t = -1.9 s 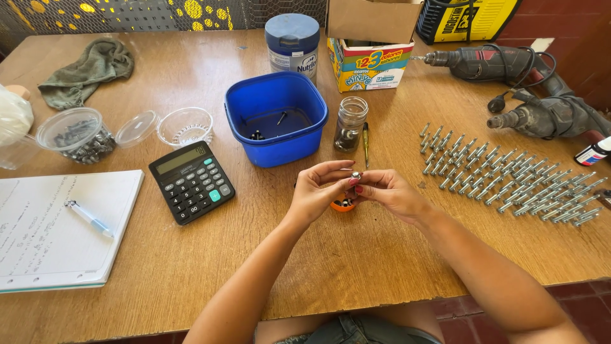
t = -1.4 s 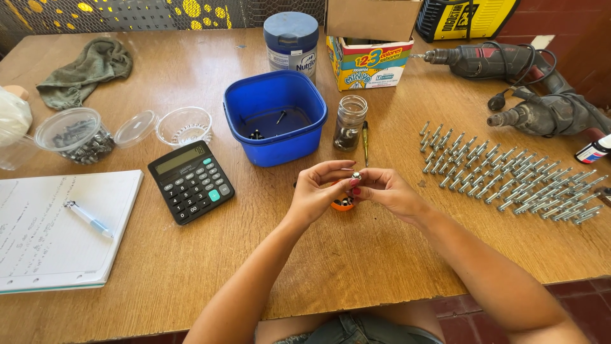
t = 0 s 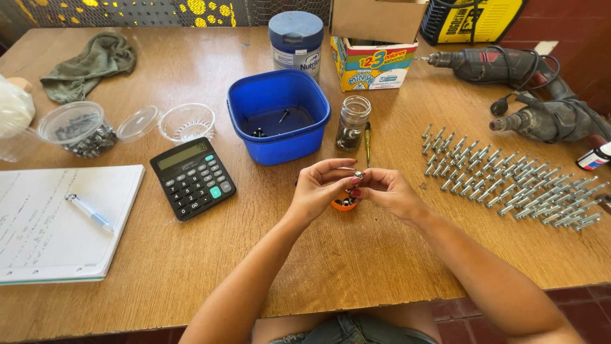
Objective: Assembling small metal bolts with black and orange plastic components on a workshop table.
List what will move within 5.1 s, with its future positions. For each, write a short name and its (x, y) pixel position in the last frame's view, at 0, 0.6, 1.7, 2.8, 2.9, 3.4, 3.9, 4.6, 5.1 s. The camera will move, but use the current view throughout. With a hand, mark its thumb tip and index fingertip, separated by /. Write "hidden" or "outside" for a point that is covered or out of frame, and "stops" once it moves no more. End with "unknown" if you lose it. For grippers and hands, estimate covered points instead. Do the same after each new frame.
silver bolt with black washer: (358, 176) (378, 158) hidden hidden hidden hidden hidden hidden hidden
silver bolt: (427, 131) (427, 131) (427, 131) hidden hidden hidden (451, 84) (376, 137) (371, 144)
left hand: (361, 183)/(358, 161) (367, 150)/(365, 135) (354, 180)/(354, 171) (361, 182)/(363, 177) (362, 183)/(364, 178) (363, 182)/(365, 180) (366, 185)/(368, 181) (358, 151)/(354, 141) (357, 146)/(356, 139)
right hand: (352, 190)/(351, 184) (374, 163)/(370, 158) (332, 78)/(326, 71) (431, 105)/(436, 112) (427, 105)/(435, 112) (426, 110)/(435, 118) (441, 100)/(452, 81) (378, 147)/(373, 137) (377, 150)/(370, 145)

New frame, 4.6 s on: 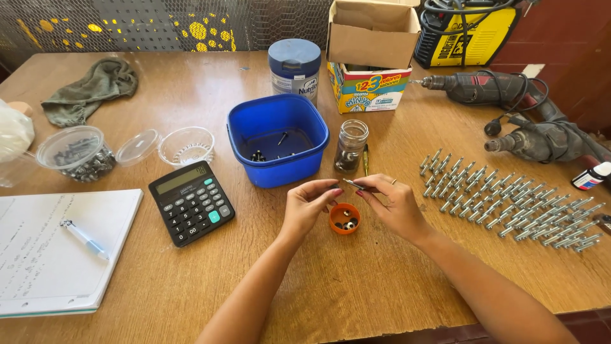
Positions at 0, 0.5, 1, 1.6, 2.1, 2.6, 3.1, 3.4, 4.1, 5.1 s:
small black plastic washer: hidden hidden (336, 185) (339, 189) stops
left hand: (340, 191)/(337, 180) (338, 187)/(338, 180) (337, 188)/(335, 179) (346, 196)/(340, 180) (347, 196)/(341, 183) (351, 202)/(348, 187) (350, 199)/(346, 186) (352, 203)/(349, 190) (352, 201)/(347, 189) (349, 197)/(346, 188)
right hand: (359, 190)/(353, 180) (356, 194)/(349, 190) (357, 194)/(351, 190) (360, 187)/(357, 180) (357, 190)/(353, 181) (362, 184)/(360, 209) (356, 194)/(351, 191) (361, 185)/(360, 208) (358, 189)/(354, 200) (356, 186)/(350, 196)

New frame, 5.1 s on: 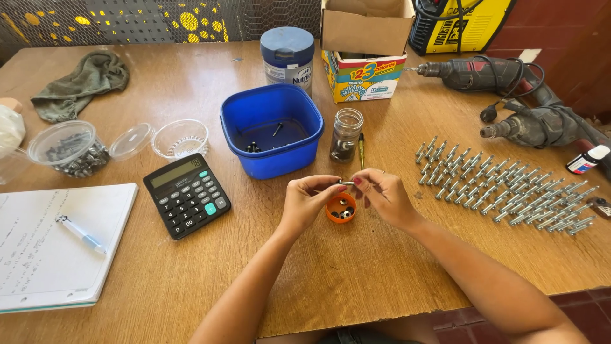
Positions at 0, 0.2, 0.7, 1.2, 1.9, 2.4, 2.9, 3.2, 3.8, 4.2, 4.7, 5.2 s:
right hand: (353, 176)/(348, 187) (351, 186)/(351, 177) (355, 177)/(359, 202) (353, 184)/(350, 178) (348, 189)/(350, 180) (353, 180)/(349, 194) (348, 187)/(349, 183) (354, 179)/(357, 206) (355, 178)/(358, 203) (352, 187)/(350, 187) (356, 180)/(361, 209) (350, 185)/(348, 183)

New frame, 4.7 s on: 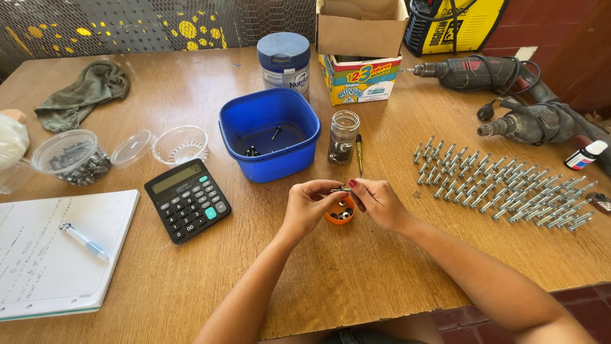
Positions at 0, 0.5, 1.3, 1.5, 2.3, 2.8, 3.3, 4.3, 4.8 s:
right hand: (352, 181)/(358, 210) (347, 186)/(344, 185) (348, 185)/(346, 194) (351, 180)/(356, 207) (351, 179)/(361, 206) (355, 178)/(351, 193) (347, 196)/(334, 193) (347, 195)/(338, 194) (344, 204)/(347, 198)

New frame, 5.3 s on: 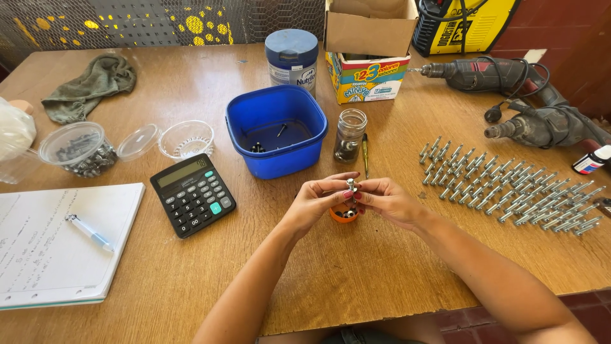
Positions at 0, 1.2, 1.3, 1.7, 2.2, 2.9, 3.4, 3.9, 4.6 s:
right hand: (354, 194)/(346, 196) (349, 198)/(349, 192) (349, 198)/(347, 192) (351, 195)/(343, 195) (349, 200)/(347, 196) (348, 205)/(350, 198) (351, 199)/(344, 198) (347, 202)/(342, 198) (347, 205)/(346, 197)

